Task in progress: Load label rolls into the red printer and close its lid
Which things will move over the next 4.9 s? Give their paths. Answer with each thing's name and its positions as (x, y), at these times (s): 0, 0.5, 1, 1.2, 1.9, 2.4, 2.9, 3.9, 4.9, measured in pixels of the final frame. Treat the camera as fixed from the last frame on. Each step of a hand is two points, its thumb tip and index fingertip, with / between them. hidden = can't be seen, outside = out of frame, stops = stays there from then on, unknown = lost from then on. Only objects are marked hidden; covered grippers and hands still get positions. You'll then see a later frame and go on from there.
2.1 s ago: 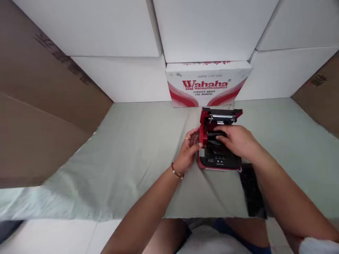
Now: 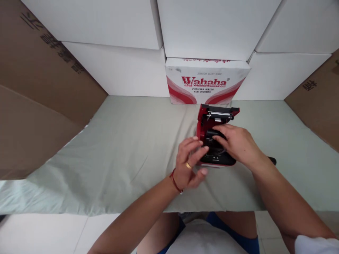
left hand: (206, 170)/(208, 147) (211, 168)/(222, 160) (211, 168)/(224, 160) (211, 169)/(225, 160) (217, 169)/(227, 159) (217, 168)/(227, 162) (186, 143)/(198, 133) (200, 148)/(190, 121) (199, 147)/(197, 127)
right hand: (215, 134)/(210, 129) (216, 134)/(210, 130) (216, 132)/(208, 126) (214, 132)/(207, 127) (234, 115)/(230, 104) (231, 145)/(223, 142) (230, 145)/(223, 144) (225, 168)/(222, 164) (218, 137)/(212, 135)

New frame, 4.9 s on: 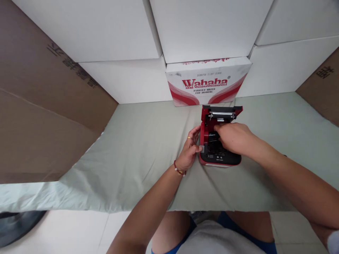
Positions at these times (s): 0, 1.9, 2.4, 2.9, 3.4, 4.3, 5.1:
black label roll with white core: (214, 139) (249, 183) stops
left hand: (203, 148)/(201, 127) (197, 146)/(196, 130) (215, 167)/(221, 152) (218, 168)/(228, 159) (218, 167)/(227, 159) (203, 148)/(196, 127) (204, 146)/(197, 122)

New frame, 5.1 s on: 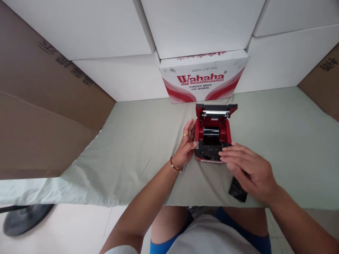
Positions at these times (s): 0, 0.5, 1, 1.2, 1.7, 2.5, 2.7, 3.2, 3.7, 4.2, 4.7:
black label roll with white core: (211, 134) (209, 132) (210, 131) (211, 132) (257, 149) (265, 160) stops
black label roll with white core: (238, 190) (238, 190) (238, 190) (238, 190) (238, 190) (272, 170) (224, 138) (211, 130) (211, 135) stops
left hand: (198, 144)/(193, 120) (196, 137)/(195, 124) (197, 135)/(197, 125) (198, 135)/(197, 126) (198, 135)/(197, 127) (196, 134)/(196, 128) (196, 133)/(196, 128) (211, 164)/(213, 150) (213, 165)/(222, 156) (211, 163)/(219, 158) (204, 161)/(201, 136)
right hand: (228, 162)/(219, 160) (216, 133)/(214, 130) (216, 131)/(213, 125) (216, 131)/(213, 125) (263, 141)/(254, 139) (271, 171)/(262, 155) (229, 139)/(220, 129) (214, 130)/(209, 124) (243, 102)/(246, 86) (235, 140)/(224, 132) (232, 146)/(222, 143)

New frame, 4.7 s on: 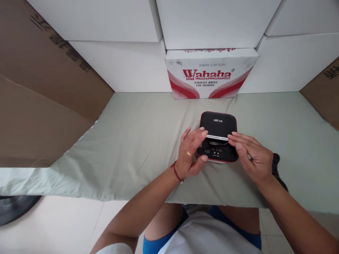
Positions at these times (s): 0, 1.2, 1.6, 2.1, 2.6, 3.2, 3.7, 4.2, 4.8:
black label roll with white core: (276, 162) (276, 162) (276, 162) (276, 162) (276, 162) (276, 162) (269, 162) (275, 155) (215, 129)
black label roll with white core: (215, 132) (215, 132) (215, 132) (216, 132) (213, 131) (278, 156) (240, 184) stops
left hand: (207, 159)/(207, 133) (200, 138)/(194, 112) (201, 141)/(196, 115) (201, 139)/(199, 117) (200, 138)/(201, 121) (198, 133)/(200, 124) (198, 139)/(198, 135) (193, 139)/(199, 136) (214, 165)/(222, 155)
right hand: (236, 145)/(226, 141) (232, 164)/(223, 159) (233, 162)/(225, 162) (222, 130)/(216, 124) (220, 132)/(215, 128) (275, 154)/(265, 140) (269, 155)/(264, 149) (270, 159)/(259, 147) (217, 128)/(212, 122)

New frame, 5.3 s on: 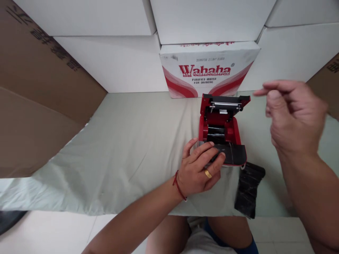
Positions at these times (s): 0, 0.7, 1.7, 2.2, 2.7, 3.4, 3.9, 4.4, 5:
black label roll with white core: (216, 132) (216, 132) (216, 132) (216, 132) (214, 132) (255, 135) (269, 170) stops
black label roll with white core: (249, 186) (249, 186) (249, 186) (249, 186) (249, 186) (249, 186) (250, 176) (236, 132) (214, 133)
left hand: (217, 167)/(227, 159) (216, 166)/(225, 157) (206, 144)/(199, 108) (205, 147)/(200, 113) (203, 143)/(200, 114) (202, 133)/(203, 118) (200, 132)/(202, 119) (199, 140)/(197, 122) (215, 169)/(231, 162)
right hand: (266, 94)/(255, 86) (239, 148)/(228, 140) (235, 168)/(226, 161) (235, 168)/(226, 163) (223, 130)/(219, 129) (262, 144)/(254, 131) (254, 169)/(248, 162) (241, 137)/(234, 127) (220, 128)/(215, 125)

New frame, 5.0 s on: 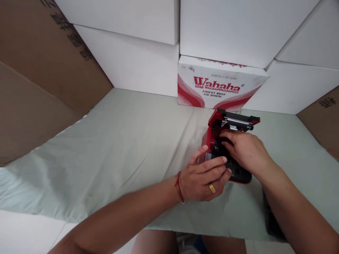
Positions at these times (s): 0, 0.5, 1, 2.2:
red label printer with black lid: (228, 147) (227, 146) (225, 151) (223, 152)
left hand: (217, 184)/(235, 179) (223, 181)/(241, 182) (224, 186)/(236, 173) (209, 160)/(201, 123)
right hand: (225, 142)/(219, 138) (255, 123)/(250, 112) (247, 163)/(238, 151) (242, 188)/(232, 178)

